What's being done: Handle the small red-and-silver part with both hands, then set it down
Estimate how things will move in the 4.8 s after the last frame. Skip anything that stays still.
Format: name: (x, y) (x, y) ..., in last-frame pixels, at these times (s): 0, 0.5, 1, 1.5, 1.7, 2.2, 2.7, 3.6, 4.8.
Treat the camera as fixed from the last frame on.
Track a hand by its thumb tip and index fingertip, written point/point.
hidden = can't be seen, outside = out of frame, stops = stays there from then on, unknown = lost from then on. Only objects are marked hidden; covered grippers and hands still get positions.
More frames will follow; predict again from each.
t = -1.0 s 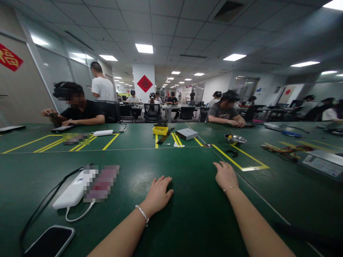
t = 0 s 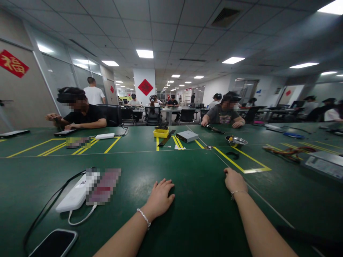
small red-and-silver part: hidden (177, 183) (171, 187) (172, 187) (174, 186) (174, 187) (174, 188) (176, 188) (178, 188)
small orange-red cap: (234, 177) (234, 177) hidden hidden hidden (188, 183) (187, 183) (185, 184) (182, 187)
right hand: (228, 174)/(223, 172) (182, 187)/(175, 182) (215, 173)/(215, 165) (226, 176)/(223, 176) (209, 174)/(207, 175) (188, 179)/(187, 180) (186, 181)/(186, 180) (184, 185)/(182, 182) (180, 189)/(179, 187)

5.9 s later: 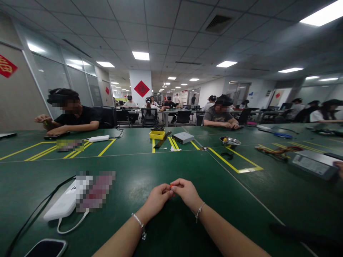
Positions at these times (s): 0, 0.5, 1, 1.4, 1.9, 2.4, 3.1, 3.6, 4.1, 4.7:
left hand: (172, 192)/(173, 194) (171, 190)/(172, 192) (170, 188)/(171, 190) (170, 187)/(172, 193) (172, 189)/(173, 195) (172, 191)/(172, 196) (169, 184)/(174, 188) (171, 187)/(173, 192) (173, 188)/(172, 193) (168, 190)/(170, 189)
right hand: (171, 188)/(171, 186) (173, 189)/(169, 188) (170, 194)/(166, 187) (171, 193)/(171, 191) (173, 194)/(174, 193) (172, 195)/(173, 194) (167, 194)/(167, 187) (169, 194)/(170, 190) (171, 194)/(173, 193) (214, 173)/(215, 175)

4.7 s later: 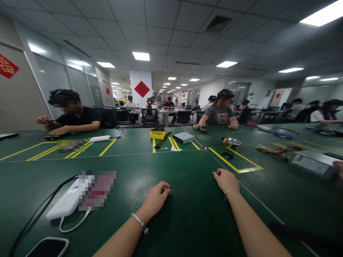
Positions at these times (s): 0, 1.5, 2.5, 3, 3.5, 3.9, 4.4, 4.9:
small red-and-silver part: hidden (226, 176) hidden hidden hidden (169, 189) stops
small orange-red cap: hidden (226, 176) (226, 176) (226, 176) (226, 176) (215, 178) (199, 180) (181, 183)
left hand: (168, 189)/(170, 189) (166, 193)/(165, 184) (165, 194)/(166, 185) (168, 193)/(169, 185) (170, 187)/(171, 189) (169, 186)/(170, 187) (169, 186)/(171, 186) (171, 190)/(173, 186)
right hand: (214, 172)/(216, 174) (200, 175)/(198, 170) (225, 177)/(224, 175) (209, 171)/(206, 167) (169, 194)/(163, 184) (216, 174)/(216, 168) (209, 176)/(207, 175) (181, 181)/(179, 178)

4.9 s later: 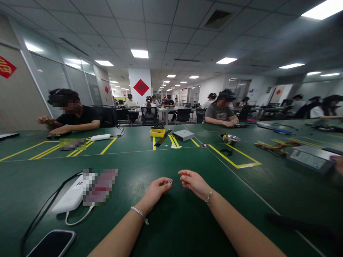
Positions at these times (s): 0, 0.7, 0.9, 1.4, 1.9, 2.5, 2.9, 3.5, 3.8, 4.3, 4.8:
small red-and-silver part: (170, 183) (169, 181) (170, 184) (166, 183) (165, 182) (164, 182) (183, 170) (201, 172) (210, 172) (224, 173) hidden
small orange-red cap: (181, 178) (176, 179) (175, 179) (171, 180) (168, 179) (167, 179) hidden hidden hidden (223, 172) (223, 172)
left hand: (172, 185)/(173, 182) (168, 180)/(171, 181) (171, 185)/(170, 183) (170, 185)/(167, 182) (167, 183)/(166, 183) (166, 183)/(164, 184) (170, 186)/(168, 177) (166, 190)/(164, 181) stops
right hand: (181, 176)/(179, 174) (180, 176)/(178, 176) (179, 177)/(178, 177) (174, 179)/(173, 177) (172, 177)/(167, 178) (170, 180)/(165, 180) (186, 169)/(183, 167) (226, 171)/(223, 172) (208, 166)/(206, 161) (187, 178)/(182, 170) (221, 173)/(217, 170)

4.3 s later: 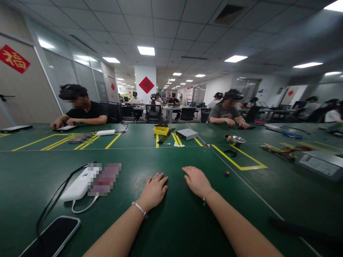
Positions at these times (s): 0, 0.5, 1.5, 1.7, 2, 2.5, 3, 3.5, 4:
small red-and-silver part: (227, 173) hidden hidden (178, 176) (174, 176) (168, 176) (168, 176) (172, 179) (171, 178)
small orange-red cap: (228, 172) (228, 172) (228, 172) (228, 172) (228, 172) (210, 174) (194, 176) (179, 178) (179, 177)
left hand: (166, 186)/(168, 178) (167, 186)/(169, 178) (168, 185)/(169, 179) (173, 183)/(174, 180) (175, 182)/(175, 186) (168, 174)/(169, 178) (168, 175)/(170, 179) (172, 182)/(173, 180) (172, 183)/(171, 180)
right hand: (189, 176)/(184, 168) (224, 174)/(220, 171) (207, 165)/(204, 162) (181, 178)/(176, 175) (174, 185)/(167, 179) (218, 172)/(218, 167) (204, 172)/(203, 172) (178, 175)/(178, 177) (178, 175)/(177, 176)

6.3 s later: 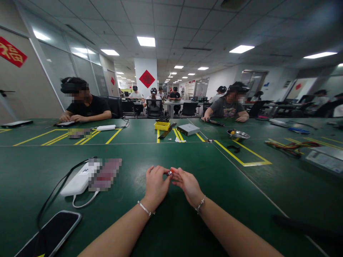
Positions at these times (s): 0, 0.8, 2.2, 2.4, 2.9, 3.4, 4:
small red-and-silver part: (169, 173) (171, 176) (232, 170) (232, 170) hidden hidden hidden
small orange-red cap: (172, 171) (173, 173) (233, 170) stops
left hand: (170, 175)/(170, 174) (172, 178)/(171, 176) (168, 183)/(171, 171) (168, 183)/(171, 170) (169, 183)/(172, 173) (168, 184)/(172, 175) (173, 180)/(173, 174)
right hand: (178, 168)/(171, 169) (174, 174)/(171, 171) (174, 184)/(170, 174) (197, 171)/(191, 163) (230, 171)/(225, 167) (228, 167)/(225, 164) (203, 164)/(199, 160)

